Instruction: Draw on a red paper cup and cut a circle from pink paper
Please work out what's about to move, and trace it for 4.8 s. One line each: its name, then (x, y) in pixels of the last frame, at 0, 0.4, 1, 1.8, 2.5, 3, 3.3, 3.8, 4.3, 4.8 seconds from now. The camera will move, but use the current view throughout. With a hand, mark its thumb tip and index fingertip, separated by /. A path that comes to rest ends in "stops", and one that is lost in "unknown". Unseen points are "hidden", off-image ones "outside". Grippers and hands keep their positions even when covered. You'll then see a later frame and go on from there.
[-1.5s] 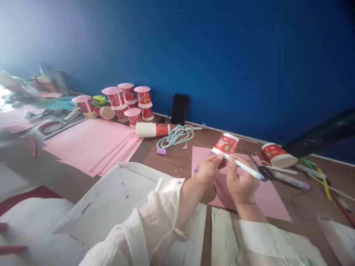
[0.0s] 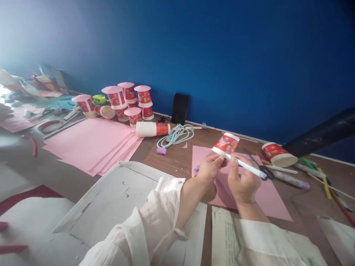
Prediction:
left hand: (228, 155)/(229, 159) (228, 156)/(230, 160) (228, 157)/(229, 162) (226, 157)/(228, 162) (226, 154)/(226, 156) (217, 152)/(222, 155) (217, 151)/(221, 155) (220, 151)/(223, 153) (223, 153)/(225, 156) (223, 153)/(224, 155)

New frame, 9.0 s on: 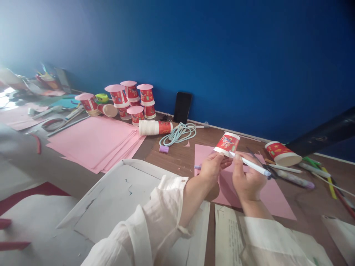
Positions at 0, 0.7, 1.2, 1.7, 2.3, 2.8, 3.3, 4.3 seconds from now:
white marker with a light blue end: (251, 164) (250, 164) (251, 164) (252, 163) (250, 163) (251, 164) (258, 165) (251, 163)
left hand: (228, 152)/(230, 154) (228, 153)/(230, 154) (229, 153)/(230, 154) (228, 153)/(229, 154) (229, 152)/(230, 154) (230, 152)/(230, 153) (221, 152)/(225, 151) (225, 152)/(227, 153)
right hand: (237, 156)/(236, 153) (237, 156)/(236, 152) (237, 157)/(236, 153) (237, 157)/(235, 155) (236, 157)/(234, 154) (236, 156)/(233, 153) (243, 158)/(243, 151) (237, 157)/(235, 152)

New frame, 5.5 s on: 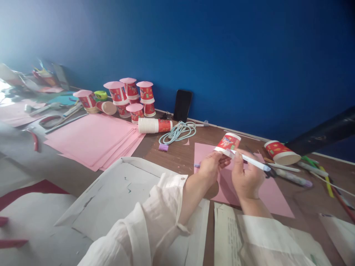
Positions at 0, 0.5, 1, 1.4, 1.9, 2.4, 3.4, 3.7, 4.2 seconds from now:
white marker with a light blue end: (251, 160) (251, 160) (252, 160) (251, 159) (261, 165) (258, 161) (251, 161) (256, 162) (251, 160)
left hand: (224, 152)/(228, 151) (223, 152)/(228, 151) (224, 152)/(228, 151) (225, 153)/(226, 152) (219, 150)/(222, 151) (220, 149)/(221, 150) (230, 153)/(230, 154) (226, 150)/(226, 151) (228, 151)/(228, 151)
right hand: (237, 155)/(236, 150) (236, 155)/(235, 151) (236, 155)/(236, 152) (236, 155)/(235, 153) (248, 156)/(247, 150) (246, 150)/(242, 152) (245, 153)/(244, 150) (248, 157)/(246, 148) (241, 157)/(239, 150)

